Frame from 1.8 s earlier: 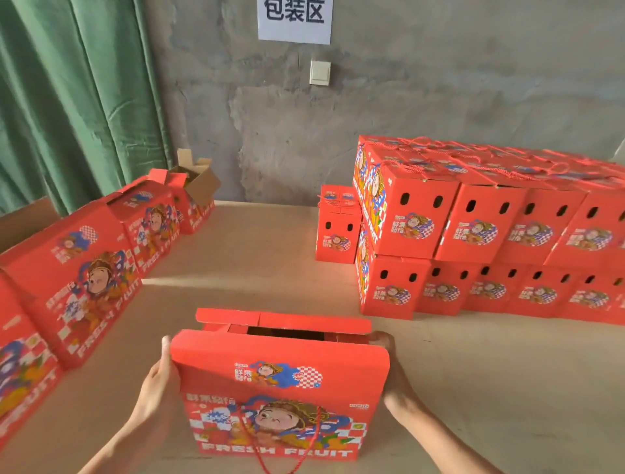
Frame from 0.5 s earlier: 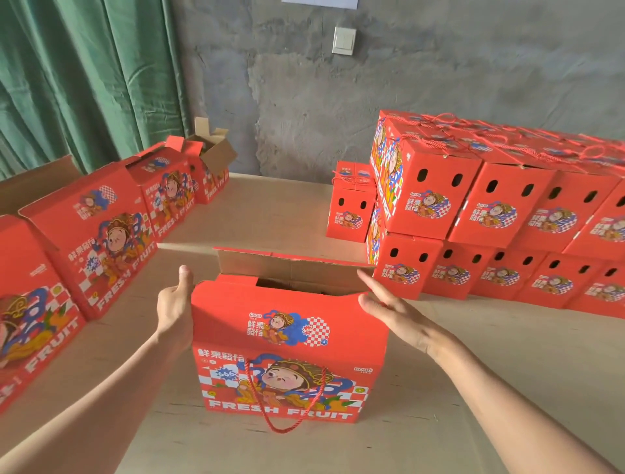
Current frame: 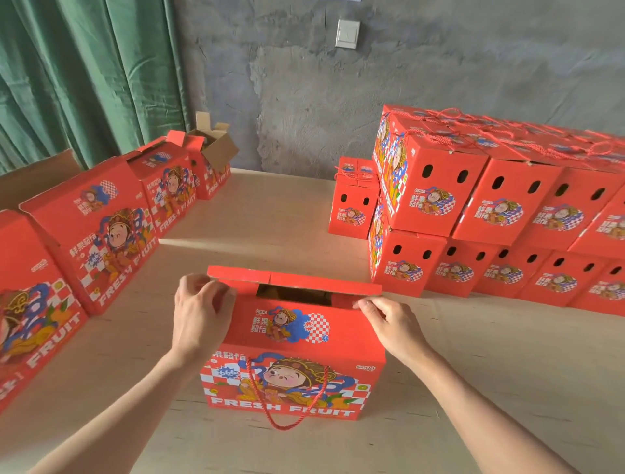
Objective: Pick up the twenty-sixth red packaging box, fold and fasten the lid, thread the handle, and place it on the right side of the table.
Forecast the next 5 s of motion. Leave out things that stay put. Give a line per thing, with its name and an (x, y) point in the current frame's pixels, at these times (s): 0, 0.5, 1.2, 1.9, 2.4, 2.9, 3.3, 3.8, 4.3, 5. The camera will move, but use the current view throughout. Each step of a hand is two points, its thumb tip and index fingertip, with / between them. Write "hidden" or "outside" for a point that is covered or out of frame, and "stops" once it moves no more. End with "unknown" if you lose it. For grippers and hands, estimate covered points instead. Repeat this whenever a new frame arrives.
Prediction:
left hand: (227, 290)/(227, 293) (227, 287)/(227, 299) (233, 298)/(205, 252) (261, 295)/(223, 268) (275, 301)/(273, 266) (269, 287)/(278, 267) (269, 291)/(276, 264) (323, 342)/(309, 321) (256, 289)/(245, 274) (245, 278)/(251, 290)
right hand: (360, 300)/(354, 306) (357, 302)/(377, 324) (351, 309)/(375, 271) (356, 308)/(356, 284) (357, 305)/(346, 285) (357, 306)/(346, 287) (335, 312)/(320, 290) (335, 301)/(324, 283) (300, 348)/(329, 310) (323, 272)/(322, 278)

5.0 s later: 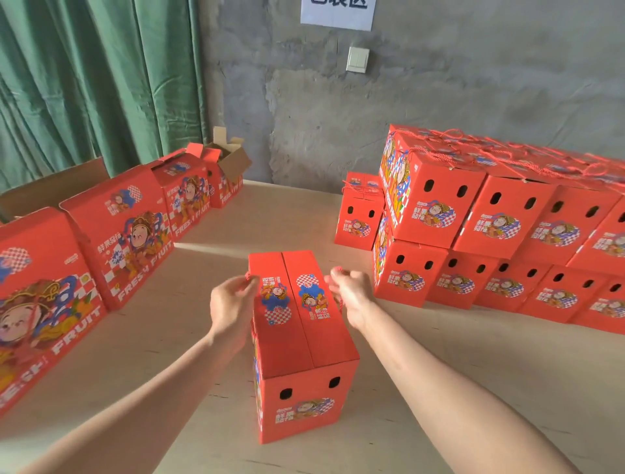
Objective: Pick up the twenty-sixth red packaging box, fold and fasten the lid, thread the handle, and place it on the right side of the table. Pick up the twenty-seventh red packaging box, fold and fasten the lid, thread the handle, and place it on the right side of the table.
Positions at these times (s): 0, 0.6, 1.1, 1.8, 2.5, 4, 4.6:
red fruit gift box with rope handles: (301, 347) (304, 346) (321, 291) (340, 291) (352, 260) (360, 246) (360, 246)
red fruit gift box with rope handles: (41, 308) (41, 308) (41, 308) (41, 308) hidden outside outside
left hand: (258, 276)/(263, 287) (260, 291)/(270, 291) (294, 238)/(296, 228) (307, 291)/(311, 274) (326, 252)/(334, 251) outside outside/(8, 226)
right hand: (329, 273)/(329, 278) (297, 223)/(293, 227) (305, 123)/(306, 126) (351, 218)/(353, 226) (340, 277)/(334, 247) outside (87, 248)/(66, 249)

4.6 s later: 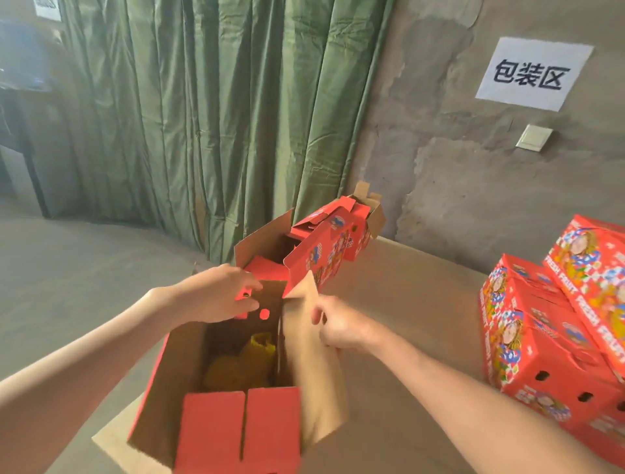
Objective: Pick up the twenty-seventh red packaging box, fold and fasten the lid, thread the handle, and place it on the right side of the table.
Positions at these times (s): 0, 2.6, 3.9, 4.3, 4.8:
red fruit gift box with rope handles: (242, 376) outside outside outside outside
left hand: (259, 301)/(264, 286) (406, 391)/(429, 373) (444, 396)/(444, 386) (454, 402)/(455, 396) (492, 424)/(499, 409)
right hand: (326, 326)/(314, 326) outside outside outside outside

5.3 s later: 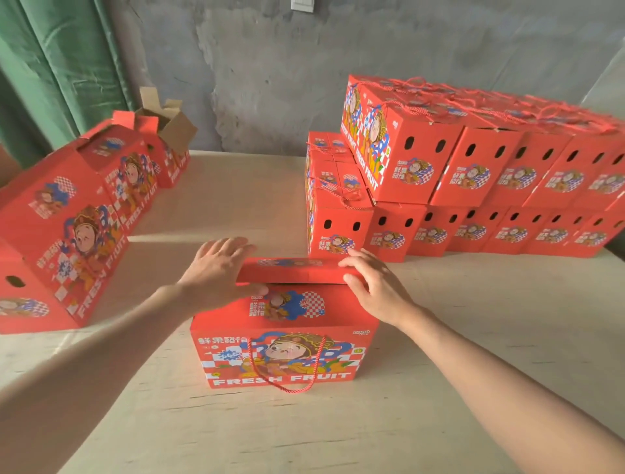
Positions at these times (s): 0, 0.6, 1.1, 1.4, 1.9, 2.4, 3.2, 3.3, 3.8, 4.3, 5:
red fruit gift box with rope handles: (285, 324) (283, 322) (283, 319) (281, 320) (298, 320) (294, 328) (302, 329) (310, 329) (310, 313) (275, 291) (256, 157)
left hand: (270, 283)/(253, 243) (264, 282)/(268, 250) (262, 282)/(270, 247) (263, 282)/(268, 250) (277, 288)/(285, 263) (237, 294)/(233, 313) (226, 262)/(236, 267) (245, 215)/(256, 225) (252, 284)/(248, 268) (251, 277)/(240, 250) (273, 161)/(278, 136)
right hand: (345, 274)/(339, 261) (340, 281)/(324, 262) (340, 287)/(325, 266) (338, 283)/(324, 266) (334, 301)/(331, 273) (338, 299)/(334, 317) (298, 200)/(286, 208) (289, 215)/(276, 218) (271, 180)/(271, 180) (254, 187)/(253, 191) (287, 2)/outside

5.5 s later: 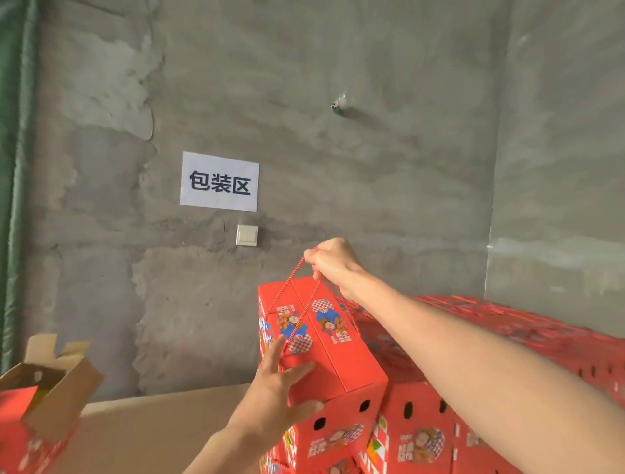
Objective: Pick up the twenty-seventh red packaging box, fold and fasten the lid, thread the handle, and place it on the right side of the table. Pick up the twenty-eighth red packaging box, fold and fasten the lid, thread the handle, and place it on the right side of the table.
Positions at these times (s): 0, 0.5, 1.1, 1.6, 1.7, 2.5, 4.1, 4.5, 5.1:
red fruit gift box with rope handles: (320, 371) (307, 368) (297, 357) stops
left hand: (318, 400)/(312, 357) (284, 390)/(281, 344) (261, 410)/(276, 363) outside outside unknown
right hand: (309, 258)/(311, 269) (317, 375)/(300, 337) (307, 359)/(295, 326) outside outside outside unknown

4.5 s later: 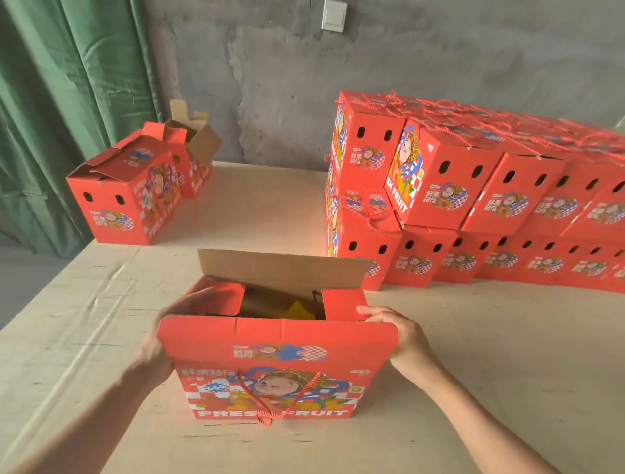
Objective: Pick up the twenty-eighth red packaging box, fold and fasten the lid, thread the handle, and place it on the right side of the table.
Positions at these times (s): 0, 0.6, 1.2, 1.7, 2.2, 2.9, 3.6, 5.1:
right hand: (363, 338)/(357, 327) (363, 315)/(358, 297) (363, 313)/(355, 317) (366, 311)/(359, 317) (362, 314)/(361, 318) (355, 317)/(365, 285) (352, 320)/(350, 288) (331, 312)/(322, 284)

